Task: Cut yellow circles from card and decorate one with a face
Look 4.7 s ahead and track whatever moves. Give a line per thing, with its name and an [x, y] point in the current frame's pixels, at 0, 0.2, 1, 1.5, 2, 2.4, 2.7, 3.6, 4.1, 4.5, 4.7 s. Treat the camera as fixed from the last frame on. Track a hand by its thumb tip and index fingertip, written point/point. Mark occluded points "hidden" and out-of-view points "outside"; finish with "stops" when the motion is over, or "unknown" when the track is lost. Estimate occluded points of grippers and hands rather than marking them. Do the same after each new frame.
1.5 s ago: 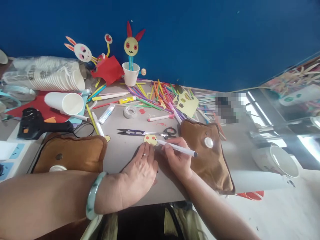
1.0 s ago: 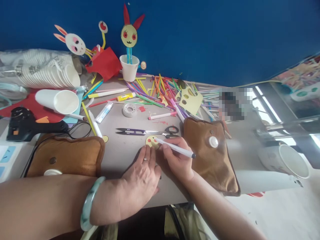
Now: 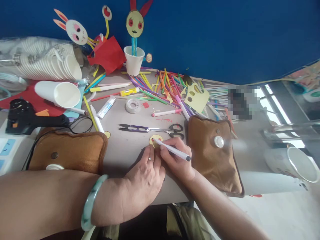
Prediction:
white marker pen with black end: [173, 150] [172, 150] [175, 149] [173, 148] [179, 148] [178, 147] [178, 148] [175, 149] stops

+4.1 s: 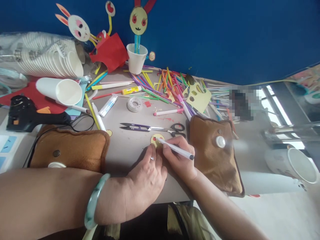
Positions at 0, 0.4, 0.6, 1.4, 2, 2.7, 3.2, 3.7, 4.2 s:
white marker pen with black end: [175, 149] [176, 148] [177, 148] [176, 149] [176, 149] [184, 148] [181, 149] [179, 149] [178, 149]
right hand: [165, 143]/[167, 146] [166, 142]/[168, 145] [167, 142]/[169, 145] [165, 143]/[168, 147] [166, 143]/[169, 147] [175, 141]/[177, 144] [172, 142]/[174, 146] [169, 143]/[171, 147] [168, 143]/[171, 147]

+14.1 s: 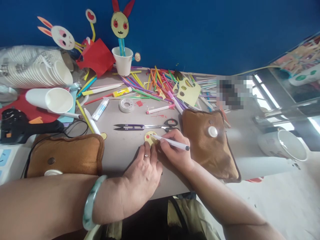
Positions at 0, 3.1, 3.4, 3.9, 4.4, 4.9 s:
white marker pen with black end: [172, 143] [216, 170] [202, 148] [196, 139] [184, 142] [181, 149]
right hand: [162, 138]/[164, 141] [185, 164]/[173, 157] [196, 145]/[190, 132] [199, 133]/[184, 121] [172, 138]/[173, 136] [169, 142]/[170, 142]

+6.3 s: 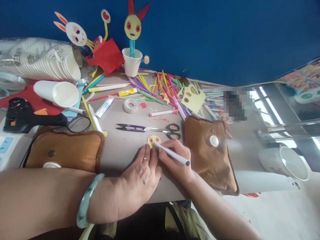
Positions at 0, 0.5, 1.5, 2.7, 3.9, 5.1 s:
white marker pen with black end: [172, 153] [171, 153] [169, 153] [181, 153] [177, 152] [176, 152]
right hand: [161, 147]/[162, 149] [160, 148]/[161, 149] [160, 148]/[161, 149] [171, 145]/[173, 148] [167, 146]/[168, 149] [166, 145]/[168, 149]

